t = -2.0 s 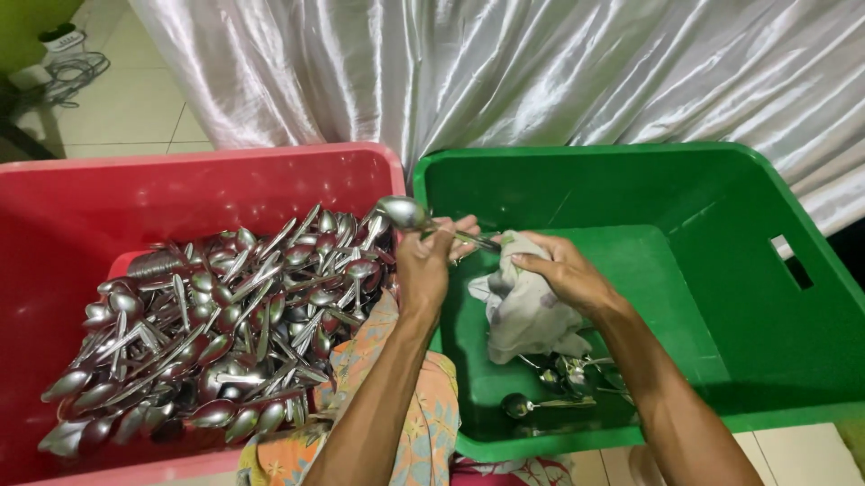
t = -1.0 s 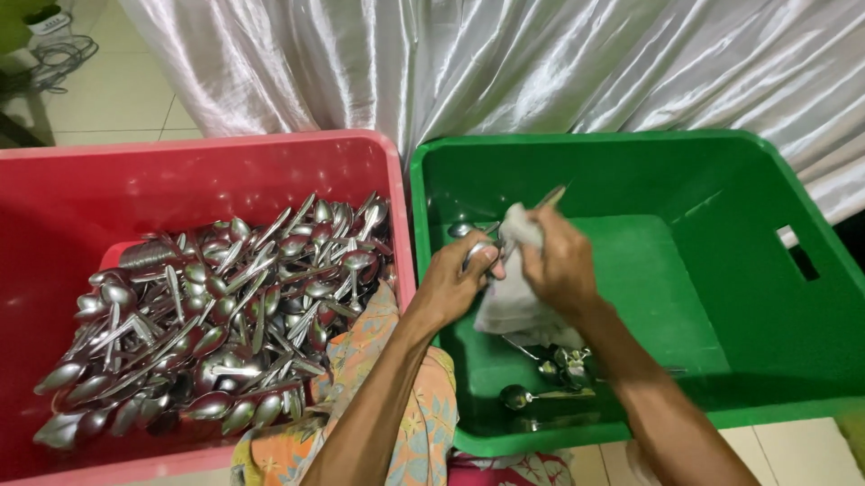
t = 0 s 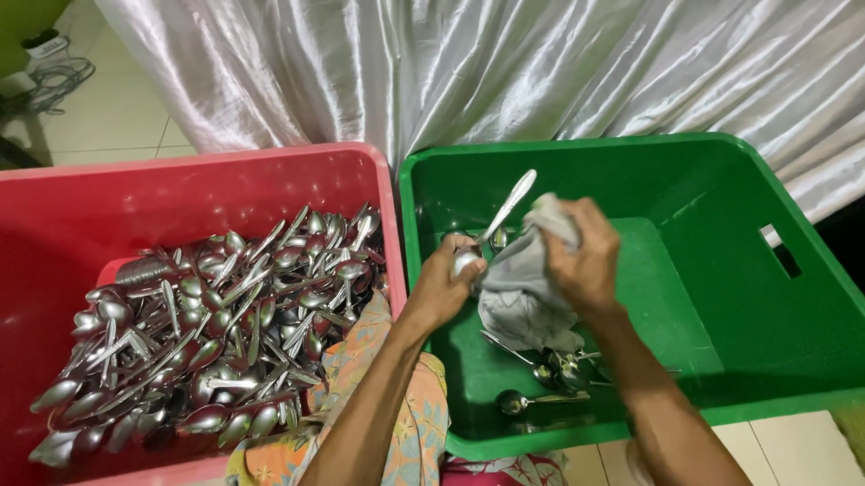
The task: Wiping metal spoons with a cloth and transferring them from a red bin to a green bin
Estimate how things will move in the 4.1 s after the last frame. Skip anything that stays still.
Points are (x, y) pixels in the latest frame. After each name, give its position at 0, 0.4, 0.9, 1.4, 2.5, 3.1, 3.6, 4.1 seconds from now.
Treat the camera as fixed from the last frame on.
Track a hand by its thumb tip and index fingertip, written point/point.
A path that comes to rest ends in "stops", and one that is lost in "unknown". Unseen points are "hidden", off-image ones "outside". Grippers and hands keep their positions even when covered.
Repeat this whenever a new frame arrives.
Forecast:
white patterned cloth: (524, 283) (516, 284) (548, 273) (575, 258) (553, 268) (558, 273) (563, 276) (511, 298)
metal spoon: (496, 223) (499, 251) (366, 173) (236, 308) stops
metal spoon: hidden hidden hidden hidden hidden hidden (464, 268) (480, 230)
left hand: (483, 265)/(478, 248) (472, 263)/(483, 259) (370, 220)/(378, 206) (500, 249)/(493, 239) (458, 286)/(459, 293) (464, 288)/(455, 283) (480, 262)/(472, 266) (462, 272)/(473, 248)
right hand: (536, 223)/(546, 211) (533, 216)/(535, 206) (612, 198)/(623, 190) (675, 175)/(691, 177) (614, 188)/(627, 180) (616, 190)/(631, 182) (616, 194)/(631, 185) (510, 239)/(506, 228)

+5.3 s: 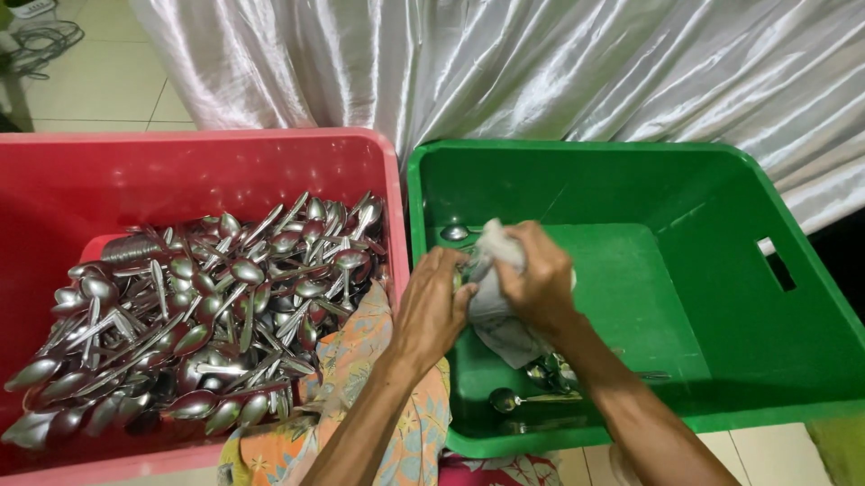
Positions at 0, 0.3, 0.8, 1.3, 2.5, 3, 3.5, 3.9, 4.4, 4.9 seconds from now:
white patterned cloth: (497, 297) (501, 297) (506, 291) (501, 298) (507, 296) (506, 298) (505, 295) (515, 283) (518, 291) (511, 291)
metal spoon: (476, 263) (490, 250) (488, 237) (485, 251) (492, 242) (495, 235) (494, 235) (497, 233) (491, 233) (485, 234)
right hand: (496, 252)/(504, 236) (500, 246)/(508, 228) (514, 238)/(527, 223) (499, 252)/(506, 233) (500, 242)/(507, 246) (492, 246)/(505, 251) (477, 252)/(495, 255) (513, 227)/(527, 225) (526, 248)/(538, 249) (524, 237)/(538, 238)

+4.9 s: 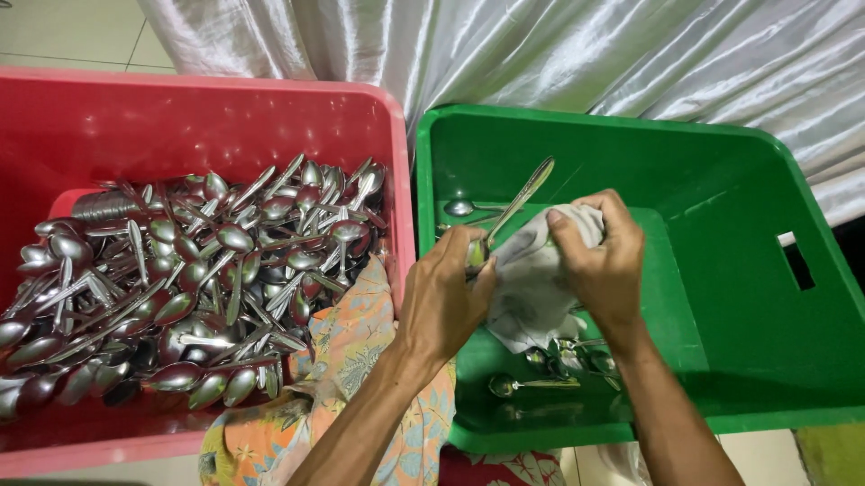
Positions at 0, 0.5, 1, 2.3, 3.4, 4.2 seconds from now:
white patterned cloth: (532, 277) (518, 298) (517, 298) (530, 290) (535, 287) (539, 276)
metal spoon: (510, 212) (513, 220) (510, 217) (514, 217) (519, 221) (525, 228)
left hand: (491, 266)/(488, 238) (493, 270)/(490, 242) (489, 268)/(489, 244) (488, 266)/(491, 245) (490, 274)/(493, 246) (495, 276)/(500, 259)
right hand: (552, 217)/(567, 219) (534, 234)/(509, 232) (534, 237)/(506, 233) (555, 223)/(526, 215) (567, 220)/(537, 213) (552, 208)/(564, 202)

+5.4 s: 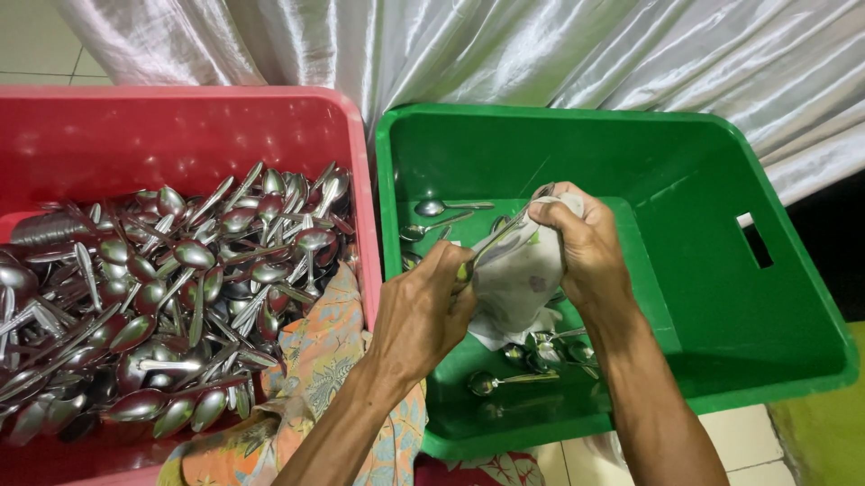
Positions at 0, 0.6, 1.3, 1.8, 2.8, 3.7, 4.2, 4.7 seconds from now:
white patterned cloth: (520, 274) (523, 272) (527, 272) (535, 262) (533, 265) (524, 270) (528, 263) (518, 270)
left hand: (467, 288)/(476, 261) (465, 287)/(478, 265) (465, 290)/(482, 262) (467, 282)/(474, 261) (460, 281)/(472, 262) (466, 281)/(478, 263) (462, 274)/(470, 263) (456, 271)/(466, 260)
right hand: (531, 209)/(537, 202) (543, 203)/(543, 205) (563, 197)/(555, 202) (580, 193)/(578, 169) (576, 198)/(573, 182) (558, 195)/(559, 185) (578, 197)/(565, 179) (541, 209)/(544, 198)

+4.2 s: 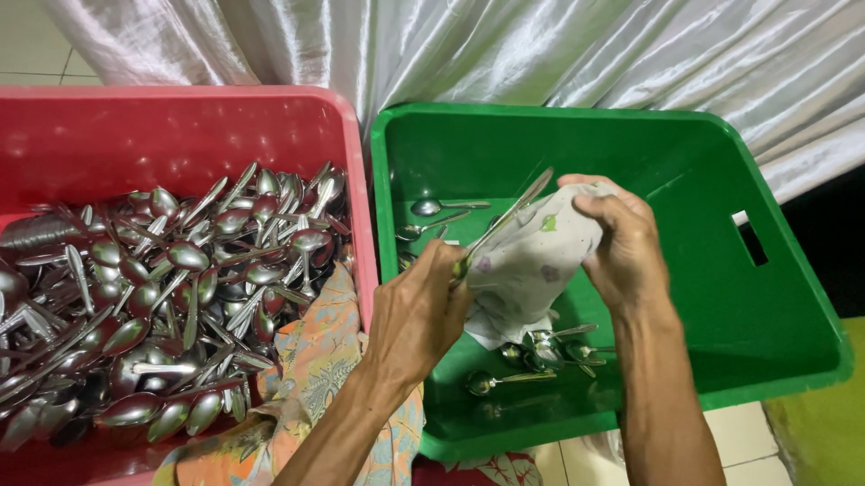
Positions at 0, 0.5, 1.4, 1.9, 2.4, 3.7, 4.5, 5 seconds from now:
white patterned cloth: (527, 263) (517, 271) (524, 269) (529, 272) (517, 277) (497, 297) (501, 282) (507, 274)
metal spoon: (501, 223) (509, 225) (514, 234) (520, 236) (509, 225) (489, 218) (495, 221) (502, 225)
left hand: (462, 276)/(469, 264) (455, 273)/(466, 261) (464, 284)/(476, 277) (463, 284)/(476, 283) (464, 281)/(470, 264) (479, 265)/(465, 252) (476, 271)/(478, 264) (480, 275)/(482, 264)
right hand: (577, 197)/(563, 179) (540, 210)/(543, 198) (553, 216)/(547, 204) (567, 210)/(554, 208) (530, 222)/(532, 209) (519, 237)/(505, 237) (504, 220)/(507, 216) (516, 217)/(523, 209)

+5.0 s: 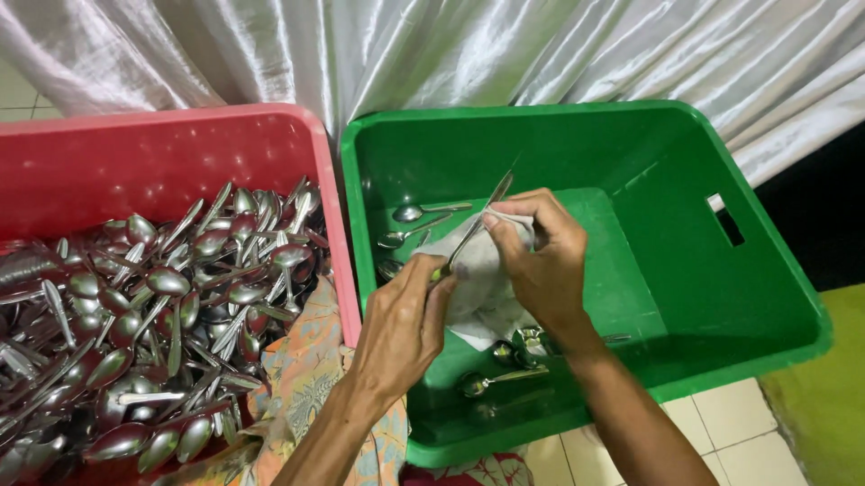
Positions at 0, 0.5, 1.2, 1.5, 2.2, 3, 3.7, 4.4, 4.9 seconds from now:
white patterned cloth: (482, 277) (493, 265) (498, 283) (502, 281) (514, 276) (498, 287) stops
metal spoon: (473, 228) (487, 228) (488, 233) (490, 237) (497, 239) (487, 237) (490, 234) stops
left hand: (452, 279)/(455, 269) (453, 286)/(455, 269) (454, 289)/(454, 277) (457, 292)/(458, 277) (458, 296)/(460, 281) (453, 294)/(454, 280) (454, 292)/(456, 275) (458, 292)/(460, 284) (458, 293)/(460, 286)
right hand: (487, 220)/(493, 211) (531, 195)/(532, 187) (527, 217)/(517, 224) (534, 209)/(526, 212) (551, 198)/(534, 200) (514, 225)/(520, 199) (514, 228)/(522, 193) (515, 230)/(517, 196) (514, 230)/(515, 197)

